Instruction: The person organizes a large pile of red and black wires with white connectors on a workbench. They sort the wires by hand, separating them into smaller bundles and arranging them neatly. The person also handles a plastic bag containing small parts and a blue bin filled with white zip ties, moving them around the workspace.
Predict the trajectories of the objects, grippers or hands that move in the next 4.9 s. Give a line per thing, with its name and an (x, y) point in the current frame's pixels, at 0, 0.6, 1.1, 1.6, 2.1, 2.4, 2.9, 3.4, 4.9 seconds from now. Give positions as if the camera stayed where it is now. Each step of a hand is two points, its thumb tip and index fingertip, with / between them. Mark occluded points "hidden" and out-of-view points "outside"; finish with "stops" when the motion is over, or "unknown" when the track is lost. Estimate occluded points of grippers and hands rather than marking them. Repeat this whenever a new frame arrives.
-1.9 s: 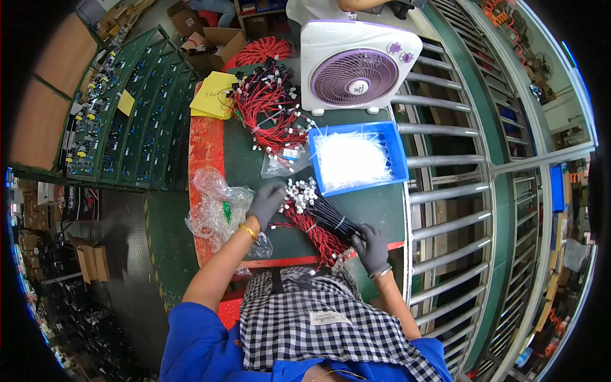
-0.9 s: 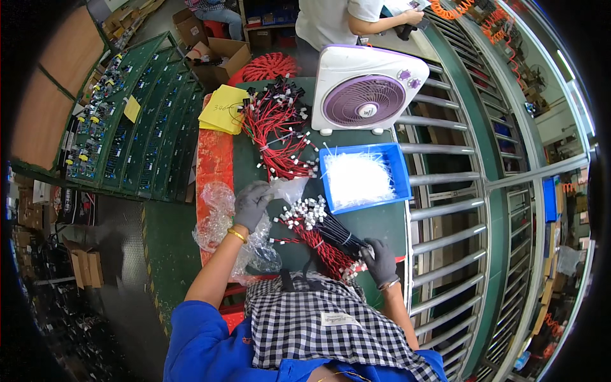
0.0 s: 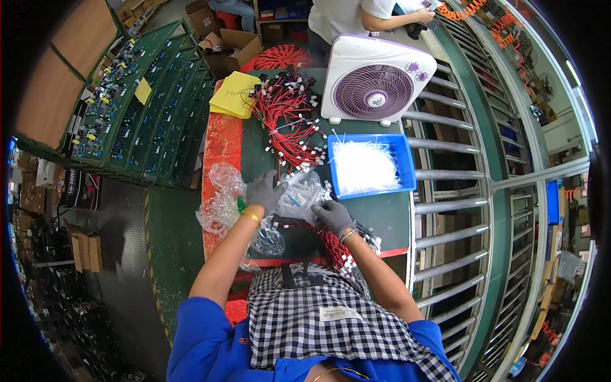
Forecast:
clear plastic zip-tie bag: (301, 198) (300, 203) (300, 210) (342, 202) (393, 178) (397, 161) (388, 146) (393, 137) (250, 191)
left hand: (287, 186)/(277, 178) (294, 190)/(286, 183) (290, 189)/(294, 189) (336, 182)/(340, 179) (374, 174)/(371, 174) (374, 147)/(381, 157) (372, 153)/(370, 148) (364, 139)/(368, 136) (237, 219)/(240, 218)
right hand: (313, 207)/(317, 214) (317, 213)/(317, 214) (320, 227)/(316, 223) (363, 222)/(359, 218) (416, 176)/(413, 180) (424, 161)/(422, 164) (417, 155)/(408, 153) (381, 175)/(388, 175) (301, 168)/(304, 165)

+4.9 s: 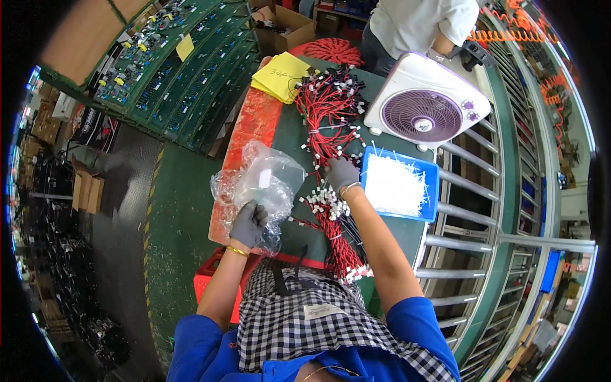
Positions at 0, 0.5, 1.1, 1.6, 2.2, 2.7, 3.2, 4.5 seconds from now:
large red and black wire bundle: (329, 113) (329, 113) (329, 113) (329, 113) (332, 114) (320, 74) (320, 94) (318, 136)
black wire bundle with white connectors: (347, 227) (347, 227) (347, 227) (347, 227) (347, 227) (350, 223) (333, 209) (336, 185)
twisted red wire bundle with white connectors: (333, 235) (333, 235) (333, 235) (333, 235) (333, 235) (330, 230) (318, 215) (322, 170)
wrap strip with green label: hidden hidden hidden hidden hidden (315, 25) (313, 26) (316, 61)
left hand: (251, 203)/(254, 204) (228, 193)/(231, 193) (277, 203)/(278, 183) (275, 204)/(272, 188) (326, 128)/(316, 127) (314, 34)/(314, 44) (311, 43)/(312, 51) (314, 87)/(313, 91)
right hand: (328, 168)/(331, 166) (403, 178)/(400, 173) (343, 176)/(347, 174) (334, 172)/(339, 172) (406, 212)/(417, 203) (338, 254)/(369, 228) (327, 228)/(351, 211) (348, 217)/(350, 211)

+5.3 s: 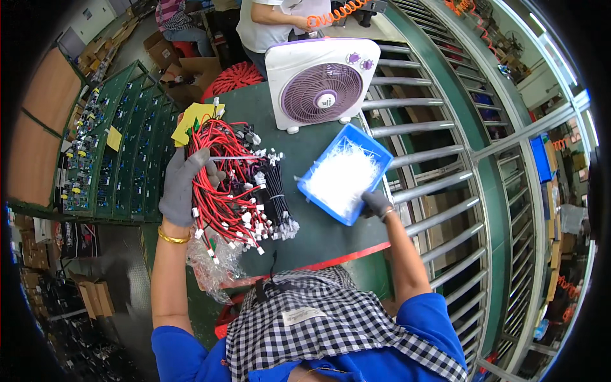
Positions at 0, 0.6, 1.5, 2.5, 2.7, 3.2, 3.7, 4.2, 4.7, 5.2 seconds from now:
blue bin of white zip ties: (345, 174) (357, 183) stops
large red and black wire bundle: (227, 181) (280, 173) (295, 184) stops
wrap strip with green label: (196, 126) (260, 136) (296, 182) (329, 176) (332, 176) (323, 190) (317, 197) (314, 203) (306, 203) (308, 206)
left hand: (203, 150)/(209, 150) (280, 159)/(278, 156) (304, 203)/(297, 202) (277, 172)/(277, 181) (276, 176)/(279, 180) (287, 195)/(282, 175) (293, 194)/(290, 184) (285, 208)/(284, 197) (296, 193)/(293, 191) (287, 198)/(283, 194)
right hand: (363, 195)/(361, 203) (383, 187)/(384, 191) (328, 176)/(330, 170) (330, 183)/(330, 185) (334, 184)/(333, 187) (326, 197)/(325, 198) (319, 205)/(321, 206) (317, 211)/(318, 211) (309, 210)/(311, 210) (312, 213)/(313, 213)

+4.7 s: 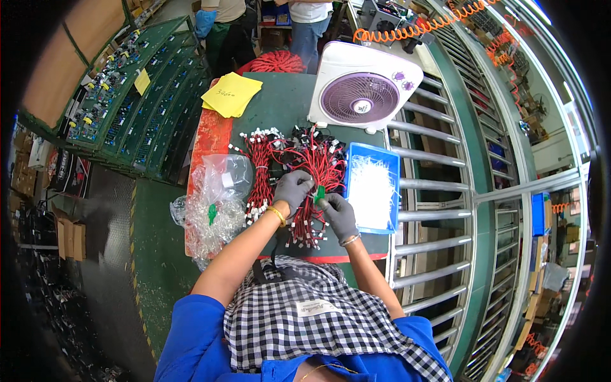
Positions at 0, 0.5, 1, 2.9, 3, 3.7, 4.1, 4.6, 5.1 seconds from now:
wrap strip with green label: (319, 195) (320, 197) (303, 200) (283, 213) (283, 213) (172, 184) (217, 191) (217, 197) (208, 191)
left hand: (312, 183)/(309, 181) (302, 184)/(299, 180) (288, 194)/(289, 193) (282, 215)/(284, 211) (282, 215)/(284, 212) (181, 183)/(185, 182) (221, 190)/(216, 187) (218, 195)/(211, 191) (210, 188)/(209, 186)
right hand: (320, 202)/(321, 203) (322, 205)/(322, 207) (307, 209)/(309, 210) (287, 217)/(290, 213) (288, 217)/(290, 214) (305, 229)/(304, 229) (299, 231)/(300, 232) (307, 239)/(308, 239) (316, 237)/(316, 237)

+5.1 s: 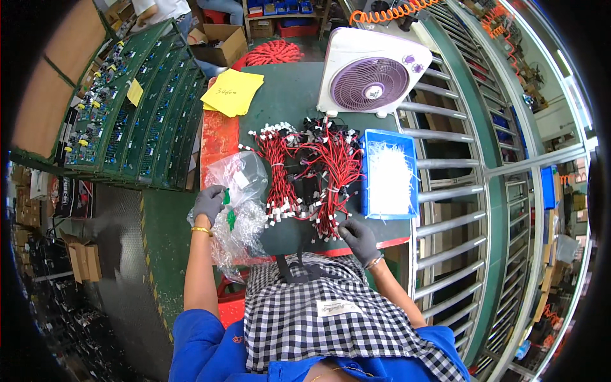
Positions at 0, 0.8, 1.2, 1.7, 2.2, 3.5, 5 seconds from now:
clear plastic zip-tie bag: (238, 178) (238, 178) (238, 178) (238, 178) (238, 178) (238, 178) (233, 199)
wrap strip with green label: (225, 197) (227, 202) (233, 199) (233, 199) (233, 199) (233, 199) (241, 216)
left hand: (225, 192)/(224, 190) (222, 203)/(223, 191) (221, 203)/(228, 195) (225, 197)/(220, 186) (228, 205)/(234, 199) (302, 276)/(298, 273) (220, 208)/(222, 201)
right hand: (341, 230)/(341, 229) (335, 244)/(336, 241) (329, 269)/(330, 267) (341, 291)/(343, 289) (341, 324)/(341, 323) (311, 290)/(320, 283) (257, 216)/(260, 215)

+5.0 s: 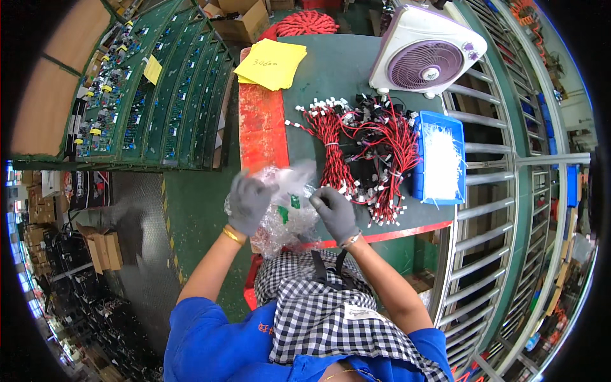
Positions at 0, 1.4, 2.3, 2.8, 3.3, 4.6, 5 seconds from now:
clear plastic zip-tie bag: (286, 183) (295, 207) (290, 178) (283, 169) (281, 165) (291, 170) (255, 143)
crumpled clear plastic wrap: (283, 216) (277, 205) (270, 183) (263, 171) (273, 161) (285, 172) (242, 143)
left hand: (270, 194)/(272, 186) (287, 228)/(292, 204) (284, 194)/(283, 171) (272, 184)/(278, 166) (286, 181)/(299, 163) (328, 178)/(327, 153) (256, 153)/(248, 141)
right hand: (313, 202)/(315, 200) (312, 217)/(310, 211) (295, 194)/(294, 175) (293, 201)/(298, 174) (384, 279)/(386, 274) (384, 377)/(379, 380) outside

